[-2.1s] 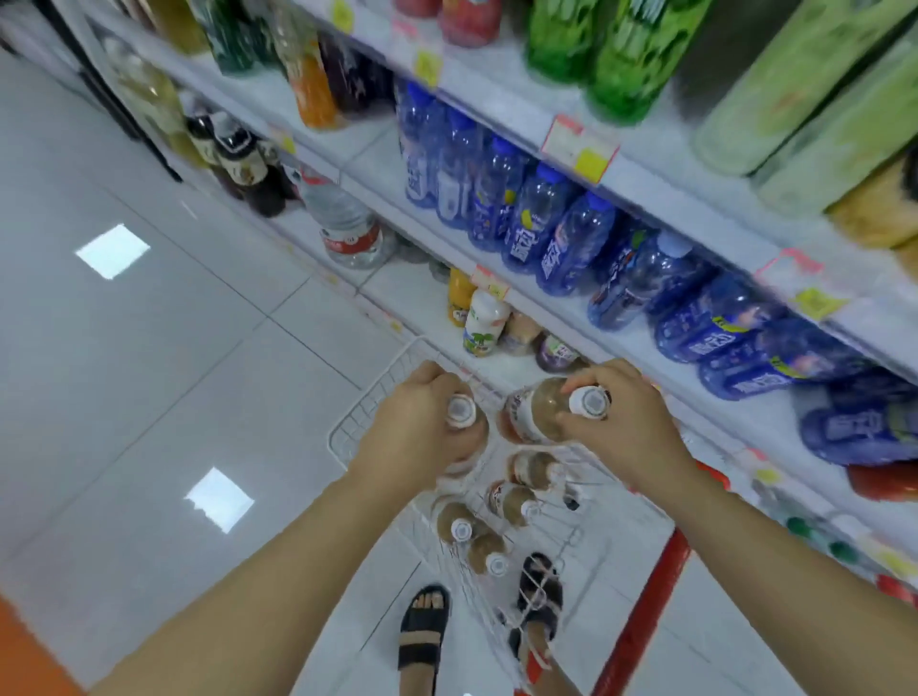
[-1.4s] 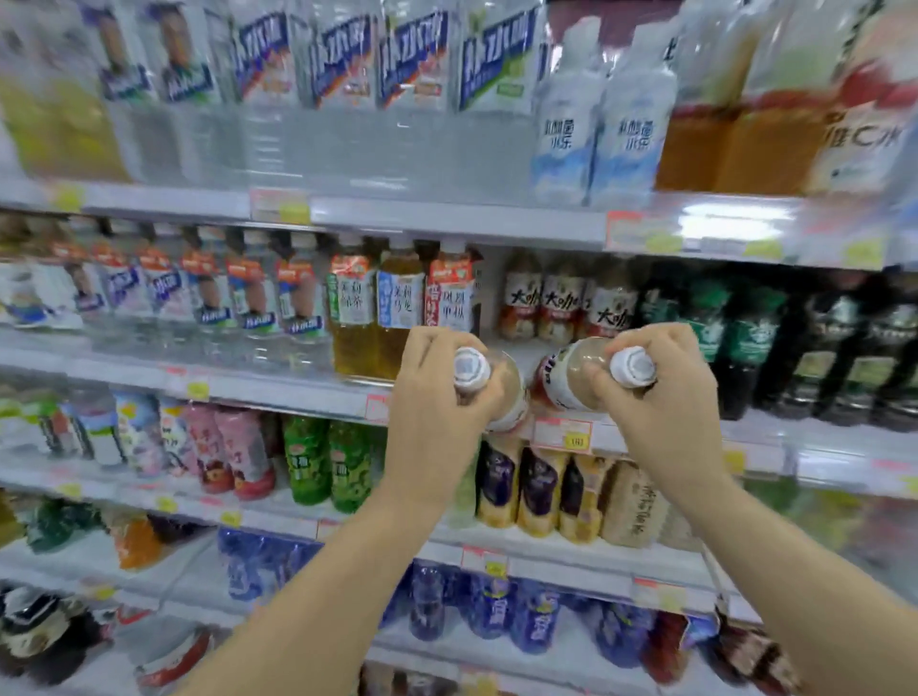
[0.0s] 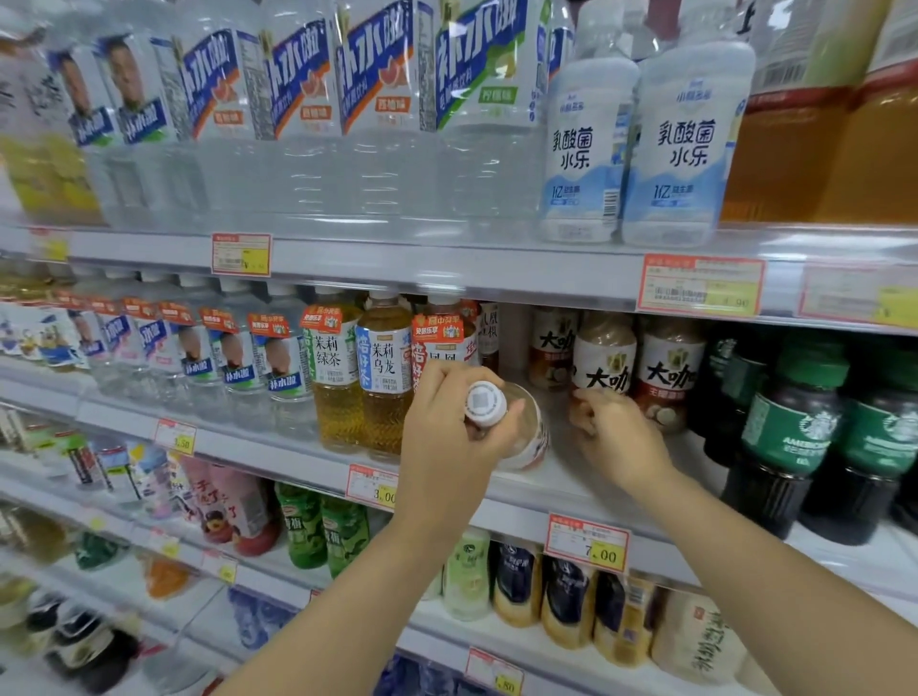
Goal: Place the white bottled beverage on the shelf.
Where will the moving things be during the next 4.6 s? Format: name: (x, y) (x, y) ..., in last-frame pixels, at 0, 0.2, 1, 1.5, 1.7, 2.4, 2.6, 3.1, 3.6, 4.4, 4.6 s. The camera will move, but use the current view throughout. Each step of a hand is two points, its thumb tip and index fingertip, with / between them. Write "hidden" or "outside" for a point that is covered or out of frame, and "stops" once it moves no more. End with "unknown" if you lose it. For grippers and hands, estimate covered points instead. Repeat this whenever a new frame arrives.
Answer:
white-label coffee bottle: (509, 423) (511, 418) (555, 374) (557, 360) (549, 358) stops
left hand: (515, 406)/(502, 391) (513, 398)/(503, 386) (555, 428)/(546, 374) (569, 407)/(525, 365) (551, 394)/(520, 354) (569, 394)/(525, 350) (577, 396)/(532, 354) (570, 402)/(544, 356) (556, 415)/(555, 368) outside outside
right hand: (578, 420)/(572, 384) (579, 417)/(577, 372) (529, 433)/(557, 398) (609, 425)/(635, 382) (608, 414)/(640, 374) (594, 419)/(610, 368) (572, 428)/(582, 368) (596, 416)/(628, 356) (577, 442)/(601, 379) outside outside

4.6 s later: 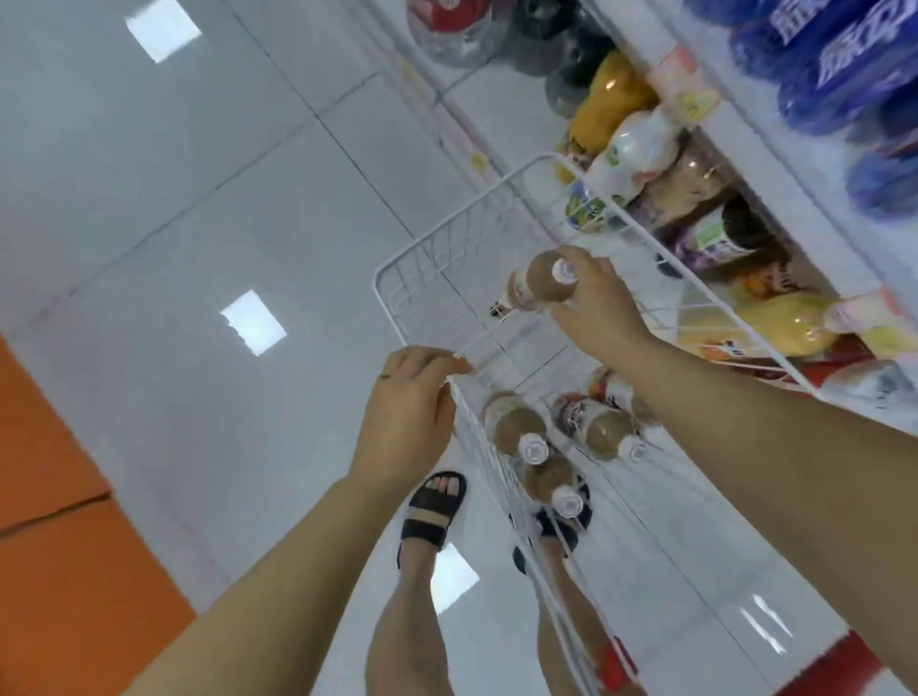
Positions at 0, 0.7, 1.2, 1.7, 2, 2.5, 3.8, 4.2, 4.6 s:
white-label coffee bottle: (541, 281) (715, 399) hidden hidden hidden hidden hidden hidden hidden
white-label coffee bottle: (514, 425) (560, 456) hidden hidden hidden hidden hidden hidden hidden
left hand: (437, 389)/(463, 367) (518, 445)/(548, 423) unknown
right hand: (551, 301)/(557, 254) (721, 401)/(730, 378) unknown

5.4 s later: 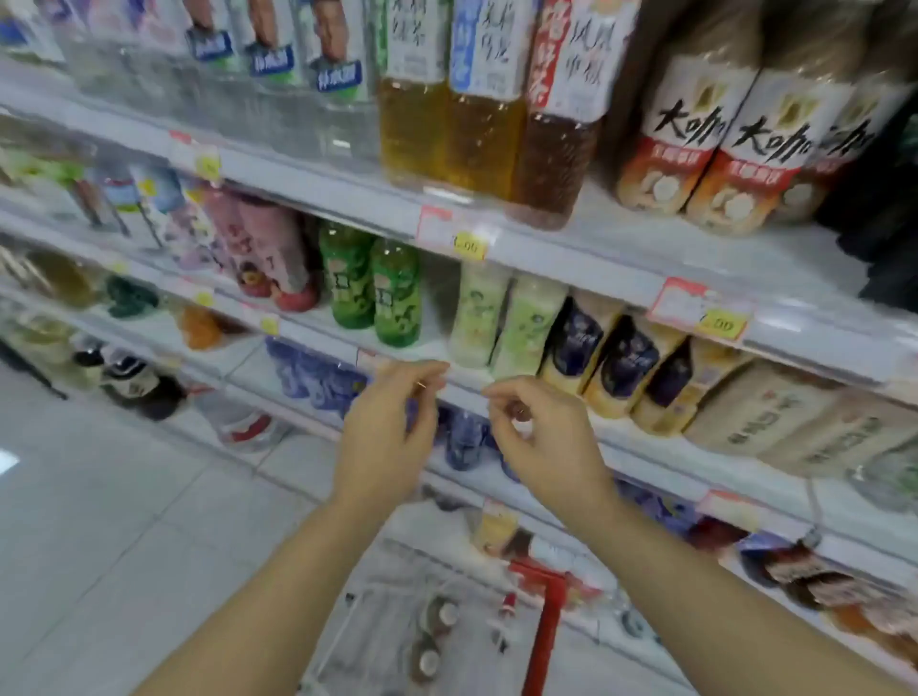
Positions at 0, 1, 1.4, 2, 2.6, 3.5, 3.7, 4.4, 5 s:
white-label coffee bottle: (438, 617) (414, 626) (440, 611) (476, 570) hidden outside outside outside outside
white-label coffee bottle: (422, 662) (422, 662) (410, 671) (418, 554) (775, 214) (796, 113) (762, 123) (750, 120) (690, 121)
left hand: (433, 384)/(445, 365) (367, 665)/(369, 635) outside/(426, 673) (430, 571)/(429, 556) (870, 169)/(879, 76) (862, 44)/outside (834, 50)/(823, 6) (828, 30)/outside (689, 161)/(674, 63)
right hand: (495, 405)/(481, 393) (431, 632)/(431, 614) (449, 620)/(448, 601) (502, 532)/(503, 517) outside outside (886, 109)/outside (699, 168)/(735, 109) (677, 158)/(684, 138)

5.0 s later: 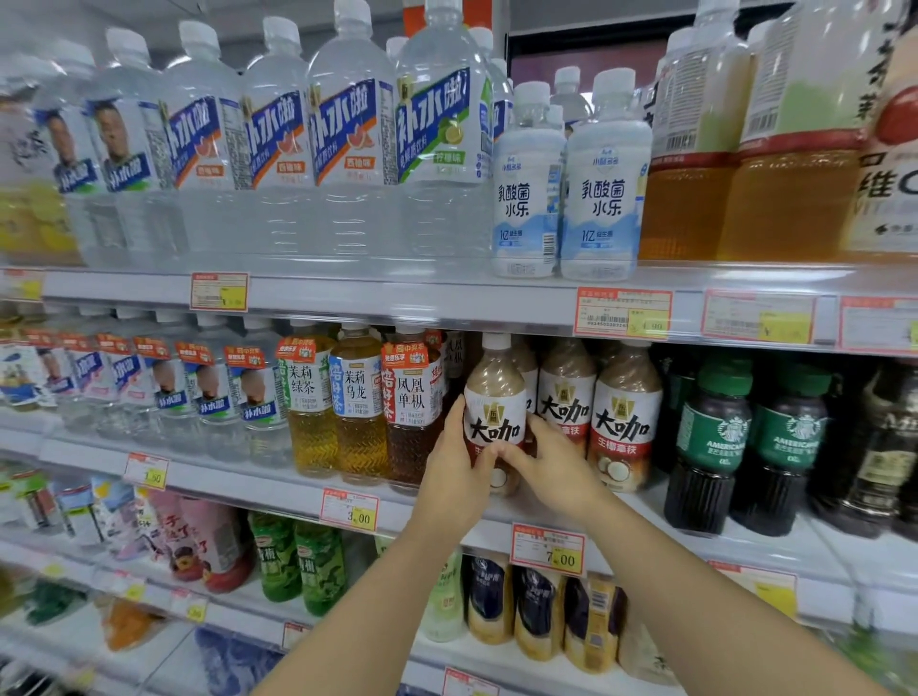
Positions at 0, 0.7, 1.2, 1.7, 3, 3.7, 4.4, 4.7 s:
white-label coffee bottle: outside outside outside outside (585, 419) (556, 426) (562, 415) (562, 415)
left hand: (497, 441)/(471, 384) outside outside outside (605, 472)/(546, 376) (536, 465)/(472, 376) (549, 473)/(532, 401) (656, 517)/(657, 449)
right hand: (491, 438)/(503, 415) outside outside outside (572, 438)/(586, 374) (535, 444)/(574, 386) (682, 451)/(719, 416) (764, 475)/(811, 439)

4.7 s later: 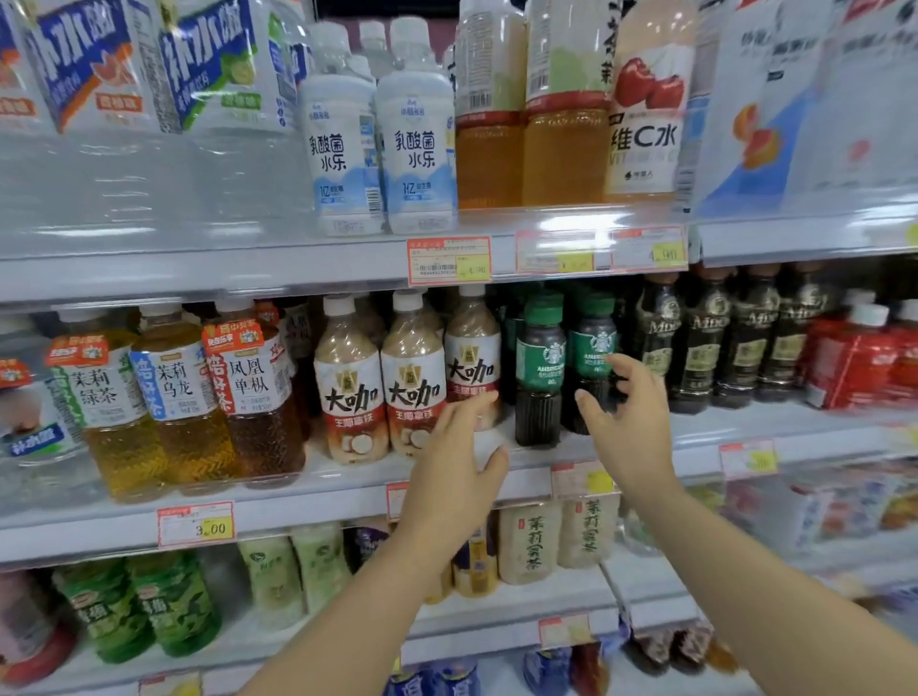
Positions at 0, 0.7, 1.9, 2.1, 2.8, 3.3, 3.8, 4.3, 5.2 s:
white-label coffee bottle: (472, 356) (472, 356) (475, 362) (477, 366) (520, 342) stops
green-capped Starbucks coffee bottle: (539, 370) (569, 365) (588, 356) (588, 356) (589, 370) (561, 369) (563, 383) (515, 412) (531, 422)
green-capped Starbucks coffee bottle: (591, 356) (611, 351) (620, 329) (620, 329) (620, 329) (620, 329) (620, 329) (610, 354) (644, 361)
left hand: (505, 438)/(498, 381) (577, 402)/(543, 355) (422, 417)/(421, 359) (424, 413)/(422, 354) (505, 408)/(512, 363) (558, 379)/(538, 334) (594, 393)/(561, 334) (549, 401)/(515, 358) (567, 412)/(531, 374)
right hand: (580, 385)/(607, 350) (590, 384)/(615, 327) (454, 353)/(471, 308) (461, 360)/(477, 305) (581, 354)/(609, 306) (552, 364)/(577, 337) (566, 405)/(568, 357) (590, 364)/(625, 318) (624, 362)/(677, 309)

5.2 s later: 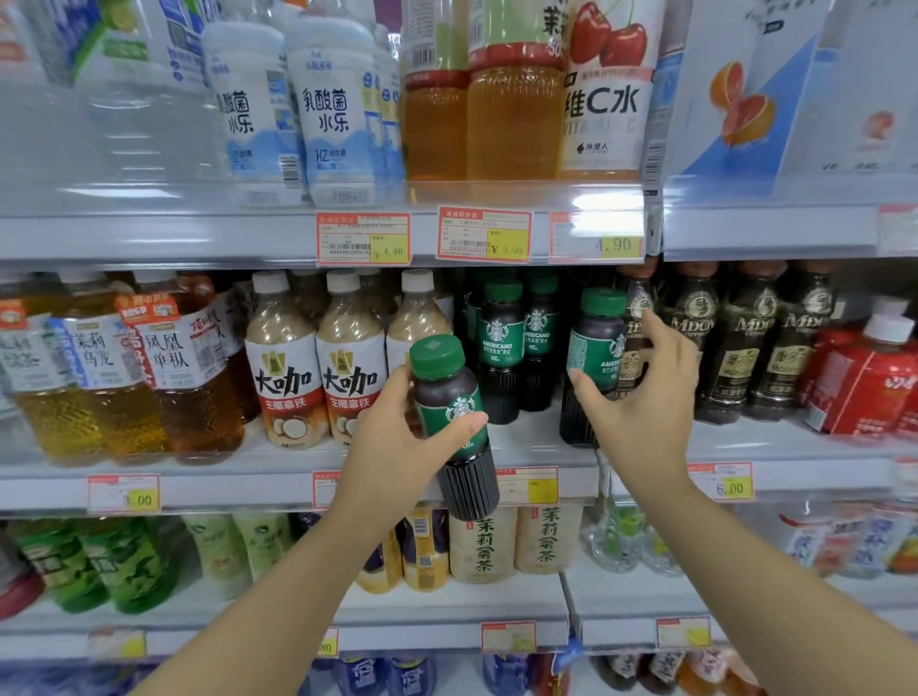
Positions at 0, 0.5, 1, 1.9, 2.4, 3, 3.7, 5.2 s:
green-capped Starbucks coffee bottle: (453, 423) (395, 418) (423, 420) (521, 424) (522, 424) (411, 428) (392, 421) (381, 416)
green-capped Starbucks coffee bottle: (499, 349) (489, 345) (501, 362) (687, 352) (670, 363) stops
left hand: (484, 417)/(455, 371) (423, 410)/(397, 365) (452, 414)/(424, 367) (558, 424)/(528, 370) (560, 423)/(529, 369) (441, 413)/(418, 374) (422, 402)/(395, 366) (416, 402)/(388, 365)
right hand: (573, 364)/(638, 309) (482, 338)/(496, 271) (478, 363)/(502, 316) (662, 345)/(687, 298) (645, 352)/(699, 304) (467, 324)/(463, 290) (407, 377)/(421, 323) (409, 302)/(438, 253)

